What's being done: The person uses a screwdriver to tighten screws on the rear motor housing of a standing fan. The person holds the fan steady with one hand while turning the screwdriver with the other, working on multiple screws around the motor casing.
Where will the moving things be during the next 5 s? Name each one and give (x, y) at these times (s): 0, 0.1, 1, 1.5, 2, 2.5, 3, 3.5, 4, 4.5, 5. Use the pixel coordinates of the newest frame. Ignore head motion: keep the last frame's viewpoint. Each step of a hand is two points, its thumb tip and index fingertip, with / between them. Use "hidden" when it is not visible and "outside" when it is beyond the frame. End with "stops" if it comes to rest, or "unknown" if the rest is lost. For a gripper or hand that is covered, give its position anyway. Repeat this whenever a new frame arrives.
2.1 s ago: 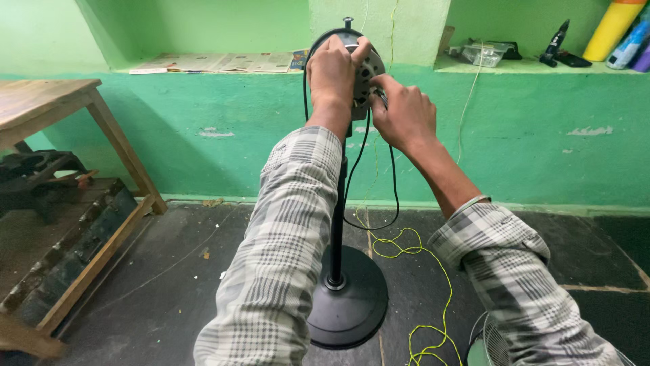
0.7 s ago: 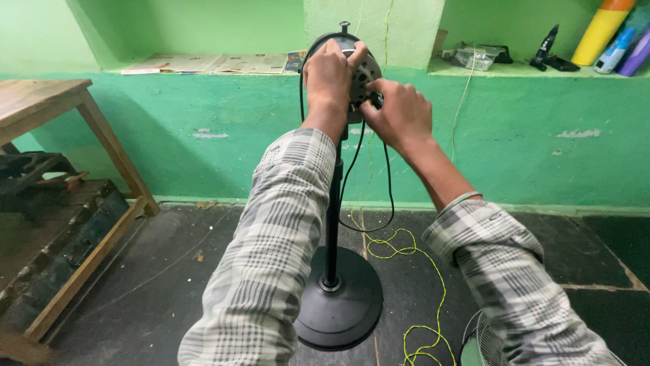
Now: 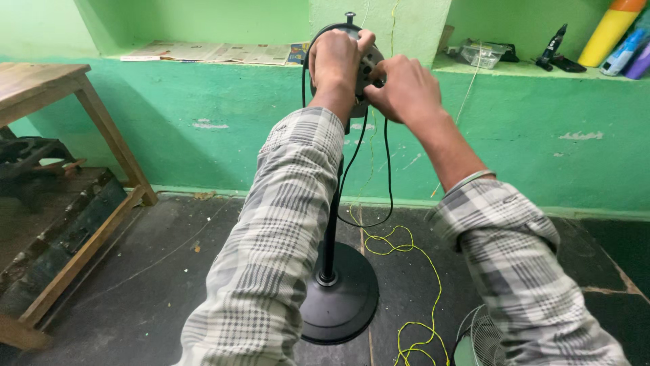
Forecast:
small black-handled screwdriver: (378, 81) (377, 88) (379, 97) (382, 82) (377, 100) (379, 92) (382, 92) (379, 97) (379, 94) (381, 84) (382, 92)
left hand: (335, 75)/(355, 28) (335, 68)/(358, 25) (332, 66)/(355, 26) (332, 65)/(352, 26) (333, 62)/(355, 25) (331, 64)/(355, 25) (336, 65)/(355, 25) (335, 61)/(353, 26) (333, 67)/(353, 24) (338, 63)/(353, 24) (337, 70)/(354, 26)

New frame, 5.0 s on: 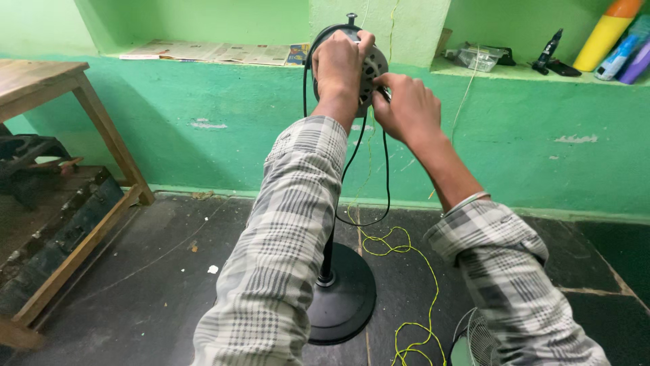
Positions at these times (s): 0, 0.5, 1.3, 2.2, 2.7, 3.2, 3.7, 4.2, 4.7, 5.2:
small black-handled screwdriver: (384, 94) (379, 98) (388, 98) (387, 88) (386, 96) (384, 98) (383, 106) (384, 115) (383, 107) (382, 103)
left hand: (339, 72)/(356, 28) (341, 62)/(356, 29) (343, 69)/(357, 31) (347, 64)/(357, 30) (348, 62)/(358, 30) (346, 60)/(354, 30) stops
right hand: (378, 96)/(376, 84) (372, 98)/(374, 88) (382, 99)/(381, 89) (378, 92)/(380, 81) (375, 94)/(381, 82) (375, 97)/(380, 84) (372, 104)/(378, 88) (375, 113)/(378, 98) (373, 106)/(377, 93) (374, 103)/(376, 94)

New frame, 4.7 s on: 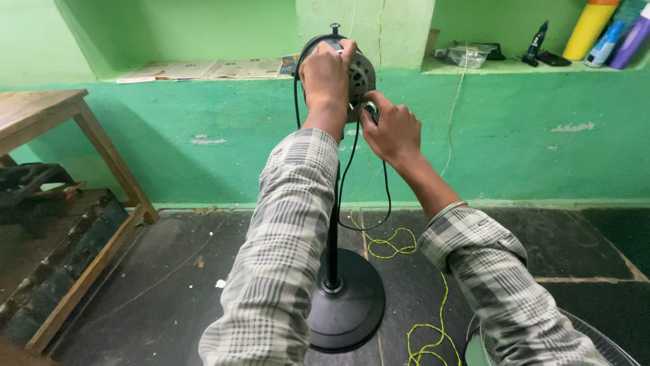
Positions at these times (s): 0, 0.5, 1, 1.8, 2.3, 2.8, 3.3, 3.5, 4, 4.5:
small black-handled screwdriver: (372, 113) (371, 109) (370, 110) (365, 104) (367, 114) (368, 145) (377, 116) (376, 107) (376, 115) (375, 110)
right hand: (362, 112)/(366, 100) (363, 110)/(364, 100) (362, 112)/(363, 104) (358, 104)/(361, 97) (362, 116)/(362, 109) (357, 139)/(360, 132) (364, 119)/(368, 102) (364, 109)/(366, 97) stops

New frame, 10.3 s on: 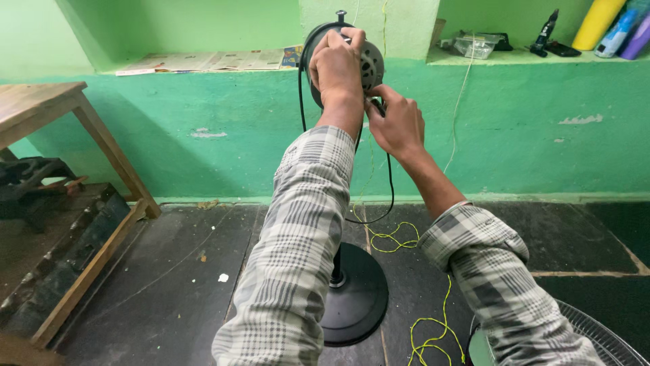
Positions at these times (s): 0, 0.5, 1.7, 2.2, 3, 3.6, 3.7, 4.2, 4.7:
small black-handled screwdriver: (378, 106) (380, 108) (376, 106) (374, 107) (375, 111) (382, 134) (383, 138) (388, 154) (380, 111)
right hand: (366, 106)/(370, 96) (368, 106)/(372, 96) (369, 109)/(368, 98) (367, 107)/(364, 96) (367, 112)/(367, 102) (370, 114)/(367, 108) (366, 114)/(364, 110) (380, 149)/(379, 139) (373, 111)/(367, 102)

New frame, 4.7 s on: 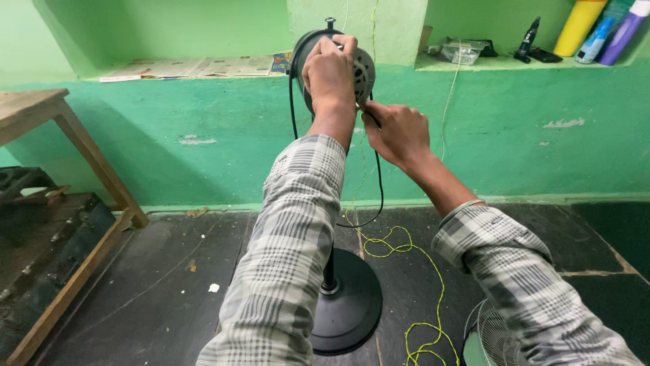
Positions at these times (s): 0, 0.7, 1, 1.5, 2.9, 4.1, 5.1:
small black-handled screwdriver: (372, 116) (369, 102) (366, 109) (364, 106) (373, 114) (370, 117) (366, 112)
right hand: (365, 116)/(359, 107) (363, 107)/(361, 98) (361, 112)/(358, 107) (361, 109)/(360, 104) (363, 111)/(365, 106) (364, 118)/(364, 106) (362, 118)/(373, 104)

